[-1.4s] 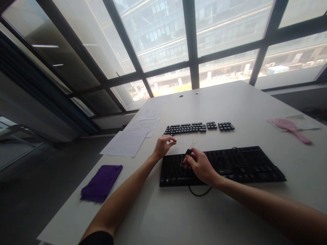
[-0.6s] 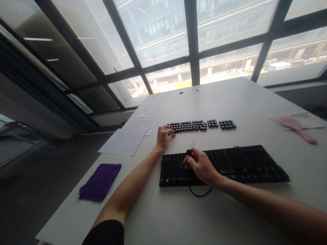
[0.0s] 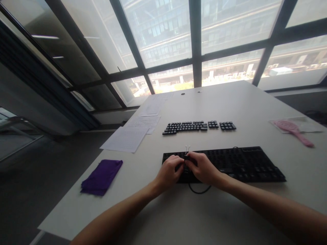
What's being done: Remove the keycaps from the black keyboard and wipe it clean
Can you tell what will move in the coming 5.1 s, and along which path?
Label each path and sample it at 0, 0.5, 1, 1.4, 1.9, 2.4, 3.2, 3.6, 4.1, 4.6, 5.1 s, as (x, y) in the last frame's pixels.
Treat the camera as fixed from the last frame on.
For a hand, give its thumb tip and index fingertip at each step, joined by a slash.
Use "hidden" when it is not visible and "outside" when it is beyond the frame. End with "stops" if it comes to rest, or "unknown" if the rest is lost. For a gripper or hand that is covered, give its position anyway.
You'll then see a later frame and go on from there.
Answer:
black wire keycap puller: (187, 157) (186, 164) (190, 157) (193, 150) (194, 150) (193, 150) (191, 156) (190, 164) (196, 157) (198, 152) (196, 154)
black keycap: hidden hidden hidden (186, 162) (177, 137) (171, 131) hidden hidden hidden hidden hidden
black keycap: hidden hidden hidden hidden hidden hidden hidden hidden hidden (192, 164) (179, 139)
left hand: (183, 164)/(186, 167) (188, 176)/(186, 173) (186, 168)/(187, 162) (186, 165)/(189, 163) (179, 138)/(178, 137) (178, 134)/(179, 133) (185, 158)/(188, 159) (183, 166)/(189, 166) (193, 174)/(194, 167) (190, 166)/(194, 163) (181, 140)/(180, 137)
right hand: (187, 161)/(188, 165) (188, 168)/(188, 173) (189, 160)/(188, 163) (190, 153)/(190, 155) (191, 151)/(191, 154) (190, 152)/(190, 154) (191, 160)/(193, 163) (192, 170)/(190, 173) (195, 160)/(195, 164) (195, 155)/(196, 158) (194, 157)/(194, 158)

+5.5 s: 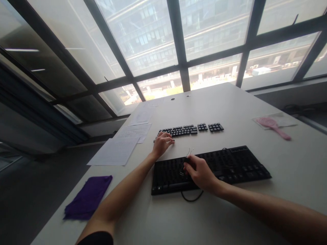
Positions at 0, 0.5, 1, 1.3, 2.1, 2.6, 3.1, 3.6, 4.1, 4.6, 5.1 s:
black wire keycap puller: (186, 160) (187, 160) (189, 161) (188, 162) (187, 166) (188, 164) (194, 155) (192, 156) (194, 155) (191, 162) (191, 169)
black keycap: hidden hidden hidden hidden hidden hidden (181, 165) (175, 139) (171, 137) hidden hidden
left hand: (174, 142)/(173, 142) (172, 139)/(172, 138) (178, 163)/(182, 161) (181, 173)/(186, 172) (190, 181)/(188, 179) (187, 175)/(186, 168) (182, 165)/(180, 162) (178, 142)/(178, 142) (175, 138)/(174, 136) (186, 172)/(190, 172) (189, 180)/(191, 177)
right hand: (185, 164)/(186, 166) (185, 164)/(185, 166) (188, 165)/(188, 168) (188, 165)/(189, 169) (190, 172)/(190, 176) (189, 168)/(188, 172) (191, 157)/(191, 160) (190, 158)/(190, 161) (191, 157)/(192, 161) (192, 166)/(193, 169) (194, 174)/(195, 179)

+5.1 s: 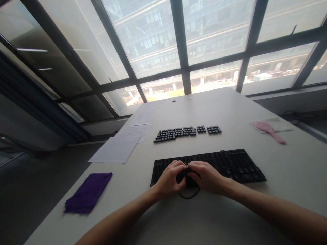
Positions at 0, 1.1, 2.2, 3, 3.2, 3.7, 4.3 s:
black wire keycap puller: (188, 167) (194, 164) (196, 157) (198, 156) (199, 154) (193, 164) (197, 162)
black keycap: hidden (189, 173) (177, 144) (175, 137) hidden hidden hidden
left hand: (185, 178)/(188, 175) (190, 177)/(191, 172) (177, 146)/(177, 144) (176, 138)/(178, 137) (179, 142)/(181, 140) (186, 170)/(191, 172) (195, 175)/(196, 171)
right hand: (191, 173)/(191, 177) (191, 168)/(189, 171) (192, 158)/(194, 165) (193, 157)/(195, 163) (194, 156)/(196, 161) (192, 169)/(195, 174) (195, 164)/(195, 169)

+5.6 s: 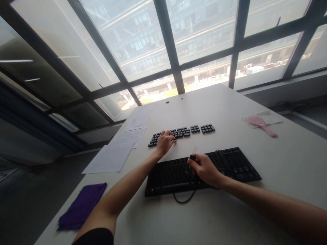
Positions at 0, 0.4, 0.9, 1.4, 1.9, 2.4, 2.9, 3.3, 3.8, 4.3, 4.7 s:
black wire keycap puller: (192, 158) (195, 155) (192, 164) (193, 171) (196, 165) (200, 156) (199, 156) (199, 157) (199, 160) (194, 170) (199, 163)
black keycap: hidden hidden hidden hidden hidden (191, 171) (177, 142) (173, 139) hidden hidden hidden
left hand: (175, 140)/(175, 141) (172, 140)/(174, 139) (186, 174)/(192, 174) (195, 182)/(194, 181) (192, 176)/(192, 168) (191, 172)/(191, 169) (180, 143)/(180, 143) (177, 139)/(177, 140) (186, 156)/(190, 156) (191, 175)/(195, 176) (200, 177)/(197, 175)
right hand: (188, 160)/(191, 166) (190, 156)/(192, 162) (191, 168)/(195, 174) (193, 173)/(193, 180) (193, 168)/(191, 173) (194, 157)/(196, 164) (195, 158)/(196, 164) (194, 159)/(196, 164) (196, 163)/(200, 168) (197, 174)/(198, 179) (197, 168)/(198, 173)

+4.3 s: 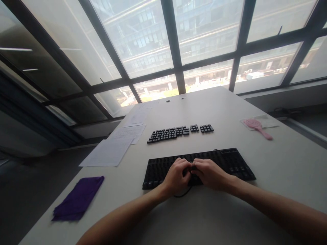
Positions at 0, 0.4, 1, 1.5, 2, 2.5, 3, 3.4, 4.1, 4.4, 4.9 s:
black wire keycap puller: (193, 167) (197, 160) (199, 157) (197, 161) (202, 151) (199, 153) (203, 150) (206, 155) (207, 164) (210, 163) (216, 152)
black keycap: hidden hidden hidden (193, 168) (190, 159) (178, 138) (175, 135) hidden hidden hidden hidden
left hand: (189, 171)/(193, 172) (197, 174)/(195, 172) (195, 172)/(198, 167) (193, 170)/(192, 165) (190, 160)/(191, 157) (181, 139)/(180, 139) (179, 136)/(179, 134) (198, 169)/(204, 167) (203, 176)/(204, 171) (204, 176)/(205, 172) (202, 174)/(205, 171)
right hand: (195, 170)/(196, 175) (195, 165)/(196, 169) (195, 159)/(198, 165) (194, 163)/(193, 166) (197, 153)/(199, 160) (195, 155)/(197, 163) (198, 151)/(199, 159) (203, 158)/(206, 163) (207, 168)/(207, 172) (208, 166)/(208, 171) (211, 153)/(212, 160)

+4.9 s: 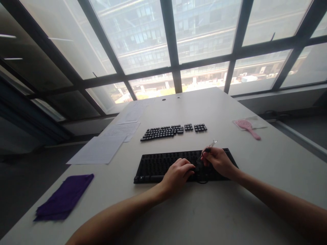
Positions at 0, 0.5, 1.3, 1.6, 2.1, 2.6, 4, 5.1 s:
black wire keycap puller: (207, 150) (205, 150) (205, 150) (205, 150) (208, 148) (204, 151) (204, 152) (199, 165)
black keycap: (195, 169) (190, 159) (177, 135) (175, 135) hidden hidden hidden hidden
left hand: (193, 171)/(196, 169) (188, 161)/(190, 159) (179, 135)/(179, 136) (178, 135)/(178, 136) (179, 139)/(181, 138) (179, 141)/(182, 139) (177, 141)/(180, 137) (188, 170)/(189, 171)
right hand: (202, 152)/(203, 158) (200, 153)/(203, 159) (200, 153)/(202, 160) (200, 153)/(202, 159) (204, 149)/(203, 154) (201, 153)/(202, 159) (200, 154)/(202, 160) (200, 169)/(202, 171)

